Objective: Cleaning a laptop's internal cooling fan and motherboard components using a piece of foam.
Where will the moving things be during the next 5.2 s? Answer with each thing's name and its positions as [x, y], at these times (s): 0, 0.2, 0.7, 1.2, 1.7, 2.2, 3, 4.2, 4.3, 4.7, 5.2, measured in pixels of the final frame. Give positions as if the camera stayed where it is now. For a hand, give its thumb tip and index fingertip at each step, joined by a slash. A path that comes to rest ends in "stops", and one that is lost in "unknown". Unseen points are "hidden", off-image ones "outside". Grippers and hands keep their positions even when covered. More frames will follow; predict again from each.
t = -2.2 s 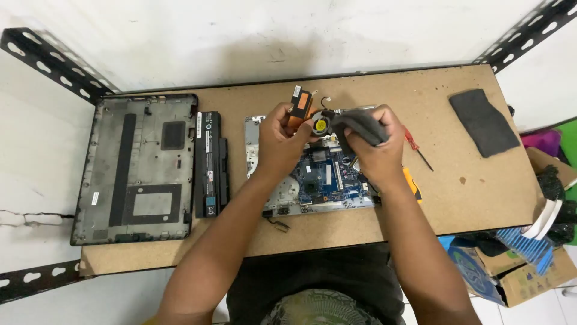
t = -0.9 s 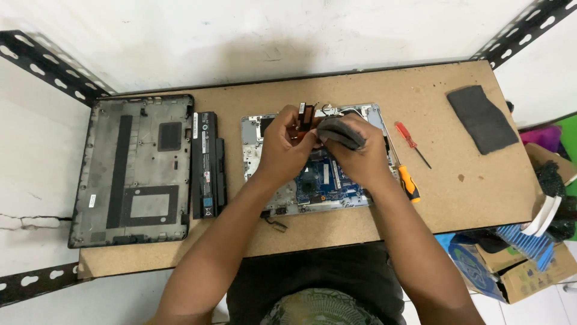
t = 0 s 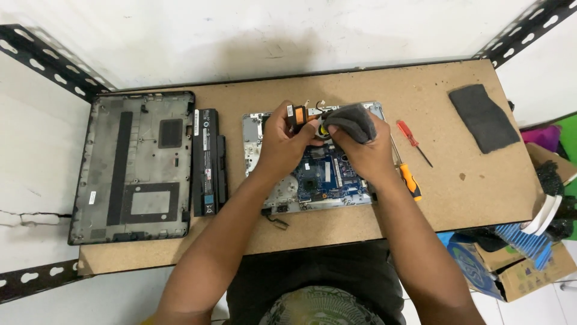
cooling fan with copper heatsink: [311, 121] [309, 121] [308, 122] [307, 123] [312, 119] [306, 116] [316, 132] [317, 133] [314, 128] [311, 126] [318, 131]
folded dark grey foam piece: [352, 123] [347, 127] [346, 128] [351, 124] [368, 114] [358, 122] [361, 124] [379, 120] [384, 117] [358, 126] [383, 113]
left hand: [315, 122]/[309, 121] [316, 120]/[310, 122] [317, 123]/[310, 129] [320, 124]/[309, 127] [321, 125]/[301, 118] [313, 121]/[303, 109] [326, 138]/[326, 132] [323, 138]/[325, 130] [321, 132]/[322, 121] [320, 130]/[317, 122] [325, 138]/[322, 128]
right hand: [329, 125]/[330, 120] [325, 132]/[326, 129] [321, 134]/[324, 128] [328, 128]/[329, 122] [337, 117]/[347, 110] [329, 124]/[340, 115] [336, 121]/[343, 119] [356, 112]/[361, 111] [360, 116]/[366, 116] [333, 124]/[338, 120] [361, 110]/[368, 107]

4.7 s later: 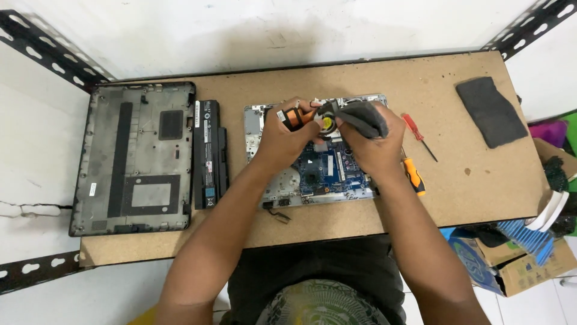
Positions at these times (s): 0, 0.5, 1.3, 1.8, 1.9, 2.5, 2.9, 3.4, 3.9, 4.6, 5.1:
cooling fan with copper heatsink: [314, 118] [321, 123] [315, 121] [308, 134] [310, 136] [317, 126] [318, 119] stops
folded dark grey foam piece: [362, 118] [388, 104] [363, 122] [375, 117] [372, 122] [378, 120] [373, 112] [373, 111] [374, 109] [369, 115] [370, 114]
left hand: [322, 122]/[319, 114] [328, 131]/[325, 120] [321, 126]/[320, 110] [308, 139]/[312, 122] [311, 142]/[314, 129] [311, 132]/[311, 120] [320, 130]/[318, 114] [321, 127]/[318, 114] [322, 127]/[320, 117] [320, 125]/[320, 119] [322, 127]/[324, 120]
right hand: [336, 116]/[342, 111] [365, 102]/[373, 98] [339, 136]/[345, 120] [363, 133]/[359, 112] [359, 139]/[355, 117] [366, 132]/[370, 121] [352, 127]/[358, 118] [348, 117]/[355, 108] [337, 117]/[346, 119] [340, 135]/[349, 120] [344, 129]/[350, 122]

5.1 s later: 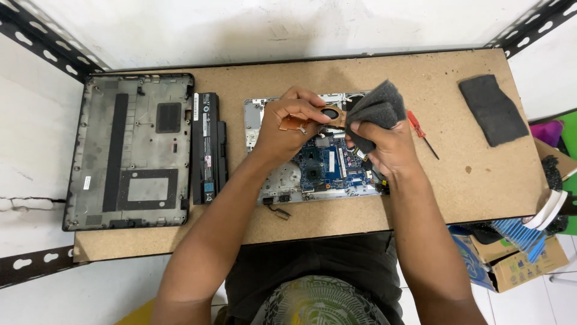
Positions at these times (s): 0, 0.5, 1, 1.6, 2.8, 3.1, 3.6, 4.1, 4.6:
left hand: [326, 122]/[328, 115] [320, 117]/[325, 112] [322, 121]/[328, 117] [320, 122]/[329, 118] [322, 126]/[331, 123] [321, 127]/[331, 124] [323, 125]/[332, 123] [314, 116]/[321, 115] [325, 125]/[320, 113]
right hand: [349, 125]/[355, 118] [345, 120]/[353, 114] [344, 128]/[354, 114] [342, 125]/[355, 110] [347, 134]/[353, 113] [342, 127]/[351, 109] [341, 126]/[350, 106] [350, 131]/[353, 112] [358, 126]/[358, 108]

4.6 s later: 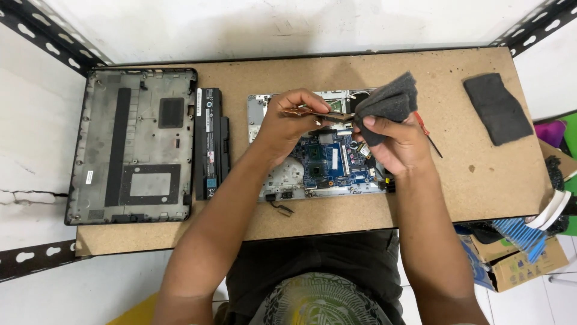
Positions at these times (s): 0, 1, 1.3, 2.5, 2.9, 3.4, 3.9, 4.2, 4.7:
cooling fan with copper heatsink: [319, 115] [318, 101] [315, 100] [321, 115] [309, 101] [320, 107] [325, 115] [326, 108] [325, 97]
folded dark grey foam piece: [386, 105] [389, 93] [380, 102] [368, 105] [369, 106] [376, 97] [372, 98] [374, 96] [382, 94]
left hand: [330, 122]/[325, 109] [324, 109]/[321, 93] [319, 101]/[319, 96] [326, 115]/[325, 118] [315, 97]/[317, 97] [324, 106]/[325, 99] [331, 119]/[328, 111] [327, 113]/[321, 103] [312, 95]/[309, 88]
right hand: [363, 122]/[365, 105] [372, 101]/[383, 87] [356, 102]/[365, 98] [346, 112]/[346, 113] [348, 118]/[346, 120] [350, 106]/[354, 101] [356, 105]/[360, 99] [354, 105]/[359, 98] [365, 97]/[368, 92]

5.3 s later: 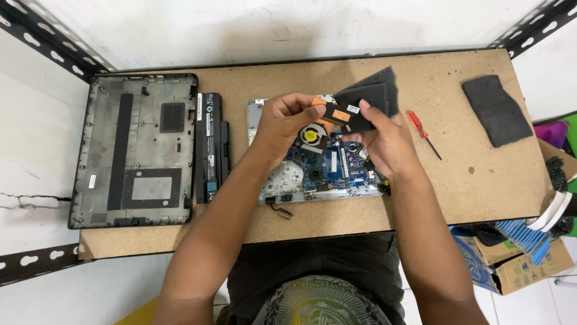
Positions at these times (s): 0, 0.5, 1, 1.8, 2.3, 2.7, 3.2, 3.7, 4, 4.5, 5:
cooling fan with copper heatsink: [322, 122] [313, 121] [315, 125] [323, 132] [324, 131] [325, 130] [322, 124] [317, 124] [324, 121] [337, 101] [327, 102]
folded dark grey foam piece: [371, 97] [368, 101] [360, 112] [357, 116] [366, 108] [370, 107] [393, 103] [367, 106] [370, 110] [388, 114] [370, 134]
left hand: [328, 108]/[325, 103] [319, 102]/[317, 98] [314, 102]/[312, 103] [328, 113]/[322, 112] [324, 114]/[320, 113] [324, 112]/[320, 111] [318, 104]/[314, 103] [325, 104]/[322, 100] [330, 102]/[327, 99] [320, 96]/[322, 92] [310, 95]/[322, 76]
right hand: [360, 100]/[359, 98] [372, 95]/[360, 99] [346, 110]/[347, 106] [341, 114]/[341, 110] [344, 114]/[345, 114] [346, 112]/[352, 109] [373, 100]/[376, 101] [344, 113]/[341, 110] [338, 113]/[339, 108] [352, 104]/[359, 106] [337, 128]/[347, 121]

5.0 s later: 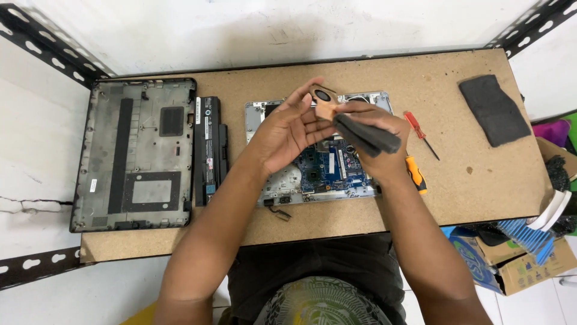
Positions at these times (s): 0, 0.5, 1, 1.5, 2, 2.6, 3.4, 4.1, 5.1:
cooling fan with copper heatsink: [325, 104] [319, 107] [307, 103] [300, 111] [296, 104] [237, 82] [182, 109] [145, 127] [154, 140]
folded dark grey foam piece: [367, 135] [362, 141] [360, 132] [364, 125] [361, 105] [371, 98] [368, 99] [365, 98] [387, 102]
left hand: [308, 98]/[319, 79] [303, 92]/[318, 76] [288, 83]/[307, 70] [285, 84]/[312, 75] [277, 82]/[300, 71] [218, 54]/[228, 55] [162, 122]/[153, 106] [165, 132]/[153, 111] [297, 141]/[301, 118]
right hand: [335, 129]/[344, 123] [337, 139]/[338, 124] [329, 132]/[331, 120] [347, 120]/[348, 125] [350, 112]/[345, 115] [355, 110]/[350, 119] [356, 110]/[346, 116] [354, 111]/[347, 114] [376, 114]/[374, 106]

